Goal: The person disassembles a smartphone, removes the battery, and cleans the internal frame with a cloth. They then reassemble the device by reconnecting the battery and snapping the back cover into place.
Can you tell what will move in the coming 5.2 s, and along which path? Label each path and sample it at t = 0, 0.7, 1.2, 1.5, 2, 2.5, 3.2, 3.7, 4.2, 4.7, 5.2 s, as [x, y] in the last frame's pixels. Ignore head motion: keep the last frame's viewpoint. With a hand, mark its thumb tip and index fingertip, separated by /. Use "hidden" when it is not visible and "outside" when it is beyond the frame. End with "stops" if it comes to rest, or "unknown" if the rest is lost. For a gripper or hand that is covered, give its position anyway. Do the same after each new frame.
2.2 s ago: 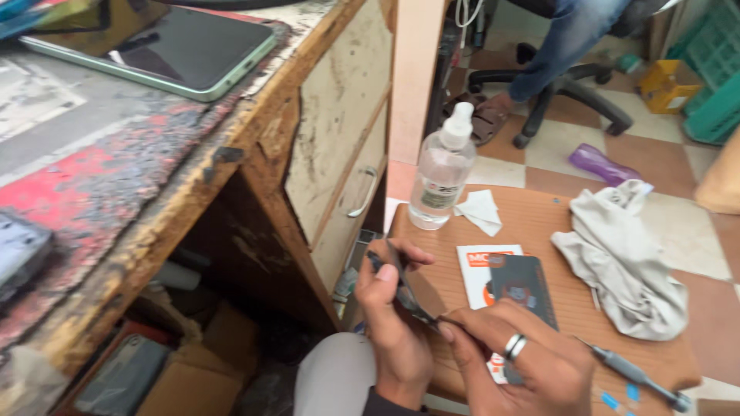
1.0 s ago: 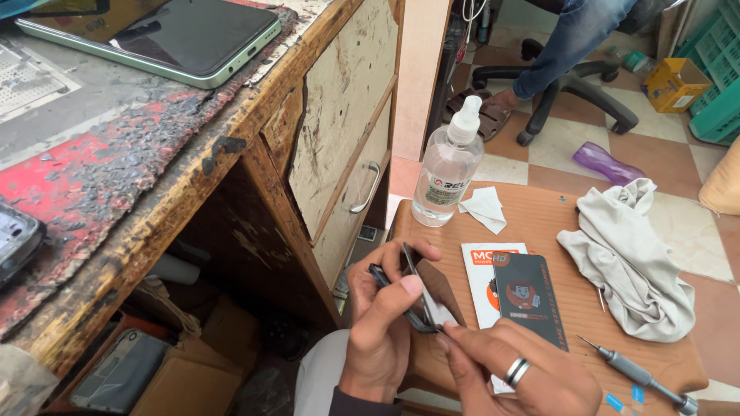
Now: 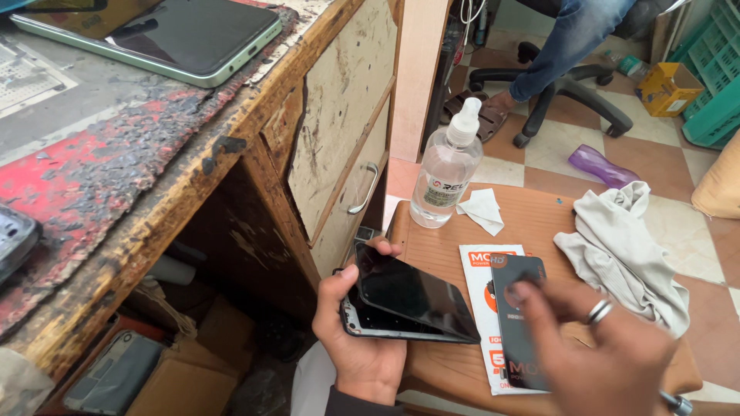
smartphone body frame with battery: [393, 325] [430, 340] [447, 330] [442, 319] [452, 314] [469, 301] [439, 301] [440, 309] [422, 305] [391, 317] [431, 320]
black phone display panel: [413, 295] [460, 310] [468, 310] [475, 296] [481, 292] [499, 261] [472, 264] [498, 273] [540, 267] [674, 269] [645, 243]
small metal razor blade: [489, 306] [566, 293] stops
left hand: [346, 271]/[383, 248] [375, 265]/[424, 253] [374, 249]/[426, 251] [363, 255]/[424, 241] [444, 266]/[448, 250] [485, 293]/[457, 238] [440, 263]/[433, 250] [445, 266]/[431, 254] [396, 261]/[409, 249] [360, 261]/[412, 240] [391, 260]/[464, 244]
right hand: [526, 295]/[538, 287] [474, 378]/[480, 285] [463, 384]/[483, 289] [478, 359]/[483, 284] [481, 336]/[493, 287] [529, 299]/[495, 277] [498, 296]/[471, 281] [519, 300]/[492, 294] [556, 282]/[525, 287] [669, 293]/[674, 292] [636, 279]/[654, 254]

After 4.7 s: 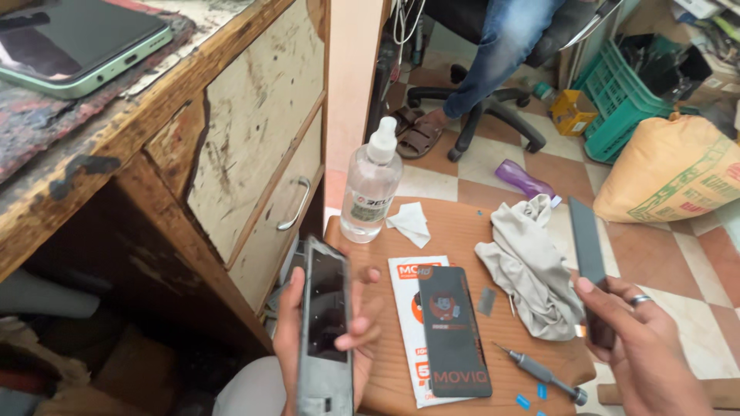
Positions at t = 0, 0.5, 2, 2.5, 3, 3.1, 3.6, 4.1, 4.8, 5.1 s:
smartphone body frame with battery: [326, 333] [369, 332] [368, 329] [362, 335] [365, 332] [369, 334] [390, 340] [391, 364] [394, 335] [383, 338]
black phone display panel: [590, 268] [565, 246] [464, 226] stops
light grey cleaning cloth: [532, 266] [532, 266] [540, 274] [536, 292] [563, 287] [579, 289] [434, 336] [388, 284] [390, 349] [380, 315]
left hand: [293, 275]/[348, 251] [328, 272]/[401, 253] [325, 274]/[371, 253] [318, 277]/[363, 259] [322, 274]/[369, 258] [326, 274]/[373, 257] [358, 278]/[415, 252] [365, 289]/[398, 251] [360, 281]/[395, 233] [367, 277]/[404, 236]
right hand: [589, 289]/[594, 288] [561, 278]/[577, 254] [547, 252]/[538, 228] [532, 299]/[544, 247] [590, 278]/[578, 250] [606, 271]/[596, 248] [460, 367]/[483, 293] [386, 309]/[383, 277] [396, 366]/[398, 336] [395, 297]/[396, 262]

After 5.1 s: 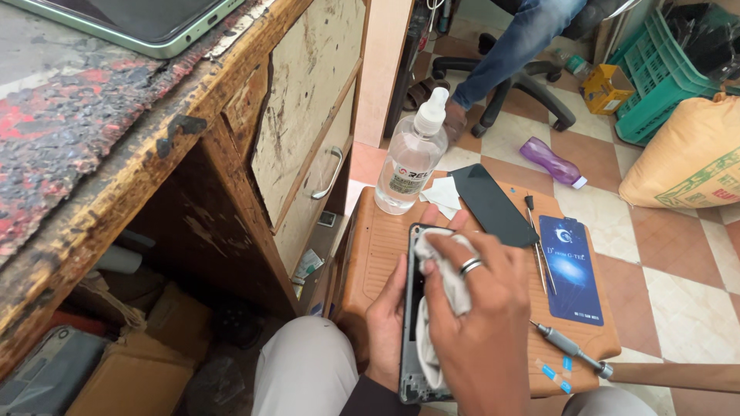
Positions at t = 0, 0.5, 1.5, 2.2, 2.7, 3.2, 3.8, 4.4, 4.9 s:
smartphone body frame with battery: [416, 314] [425, 309] [424, 295] [410, 307] [426, 309] [416, 309] [420, 312] [427, 313] [427, 316]
light grey cleaning cloth: [443, 289] [424, 371] [415, 341] [415, 405] [450, 399] [465, 403] [435, 414] outside outside
left hand: [402, 255]/[439, 216] [389, 256]/[413, 213] [388, 254]/[414, 209] [392, 287]/[378, 198] [417, 292]/[400, 203] [400, 302]/[386, 196] [411, 320]/[410, 198] [422, 327]/[426, 204] [421, 325]/[420, 205]
right hand: [432, 275]/[434, 242] [424, 384]/[407, 356] [414, 341]/[405, 308] outside/[420, 392] [451, 395]/[457, 390] [481, 391]/[482, 380] [459, 404]/[463, 402] [426, 414]/[427, 407] [423, 412]/[421, 406]

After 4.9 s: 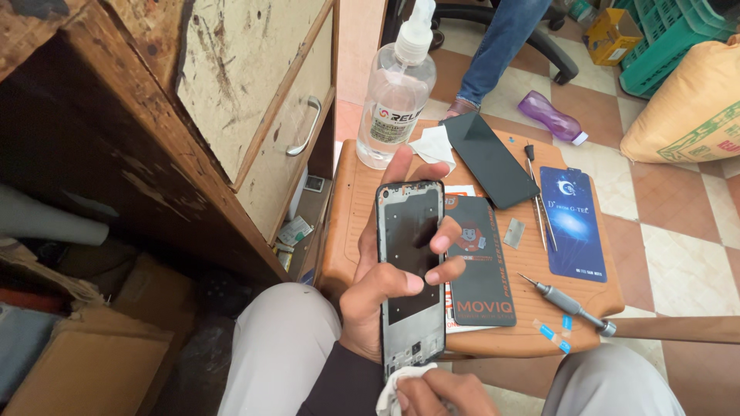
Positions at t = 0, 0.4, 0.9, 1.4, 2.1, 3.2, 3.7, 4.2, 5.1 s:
smartphone body frame with battery: [412, 277] [399, 282] [408, 283] [410, 283] [391, 277] [410, 285] [431, 288] [423, 288] [395, 288]
light grey cleaning cloth: [401, 389] [418, 373] [426, 374] [411, 368] [386, 357] [435, 357] [440, 287] [415, 287] [387, 267]
left hand: [404, 287]/[404, 149] [387, 281]/[380, 148] [390, 276]/[369, 159] [389, 271]/[373, 152] [342, 236]/[349, 173] [349, 223]/[387, 168] [380, 230]/[425, 178] [371, 230]/[418, 178] [354, 224]/[402, 174]
right hand: [412, 377]/[410, 373] [417, 371]/[420, 370] [416, 380]/[413, 377] [453, 374]/[452, 358] [426, 367]/[428, 327] [411, 368]/[398, 355] [445, 288]/[438, 237] [439, 299]/[426, 265] [420, 293]/[405, 243]

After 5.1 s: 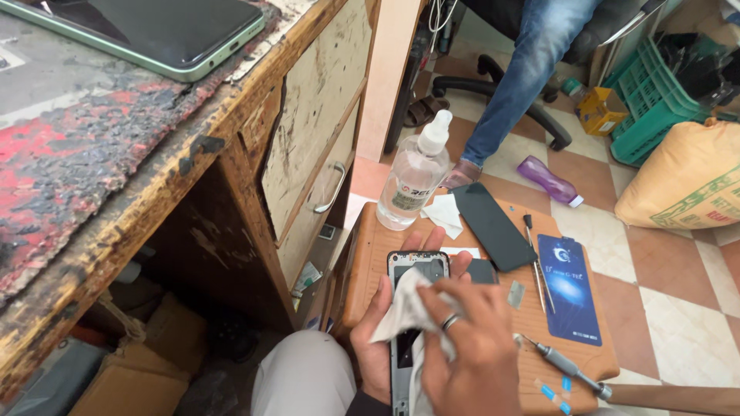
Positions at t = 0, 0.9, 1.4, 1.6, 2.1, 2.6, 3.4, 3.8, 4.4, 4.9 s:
smartphone body frame with battery: [414, 335] [405, 328] [399, 339] [409, 337] [407, 332] [416, 335] [424, 335] [420, 333] [451, 349] [453, 355]
light grey cleaning cloth: [414, 318] [398, 339] [507, 399] [660, 327] [579, 285] [592, 287] stops
small metal razor blade: [516, 294] [516, 294] [516, 294] [516, 294] [516, 294] [521, 291] [383, 341] [381, 301] [380, 322] [371, 332]
left hand: [380, 277]/[420, 235] [365, 283]/[393, 240] [351, 280]/[384, 239] [358, 276]/[402, 241] [353, 275]/[397, 235] [360, 272]/[415, 236] [385, 294]/[430, 261] [386, 296]/[424, 282] [383, 296]/[413, 298] [384, 296]/[413, 298]
right hand: [433, 341]/[422, 295] [399, 355]/[390, 316] [611, 375]/[620, 350] [672, 300]/[689, 288] [581, 271]/[591, 248] [502, 305]/[519, 286] [419, 338]/[414, 315] [412, 313]/[415, 288] [405, 323]/[412, 308] [406, 326]/[414, 311]

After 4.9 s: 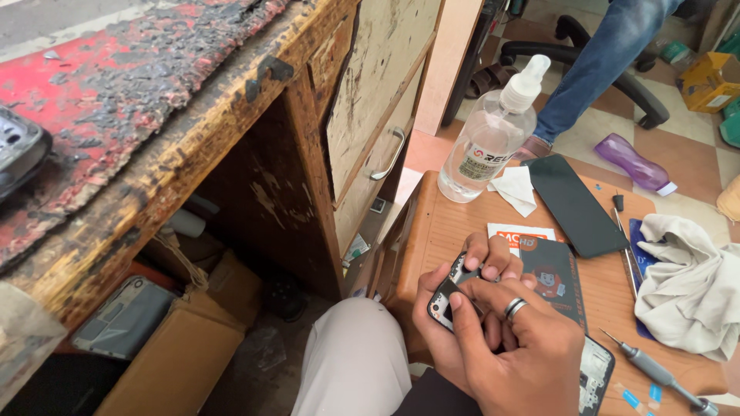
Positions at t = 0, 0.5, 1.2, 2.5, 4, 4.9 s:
small metal razor blade: [447, 288] [449, 287] [443, 298] [461, 284] stops
left hand: [440, 265]/[471, 271] [447, 262]/[475, 270] [448, 265]/[474, 272] [456, 260]/[478, 271] [454, 268]/[475, 277] [453, 266]/[472, 275]
right hand: [461, 299]/[471, 285] [463, 301]/[470, 289] [458, 306]/[461, 296] [470, 297]/[476, 288] [468, 303]/[475, 294] [464, 303]/[470, 293]

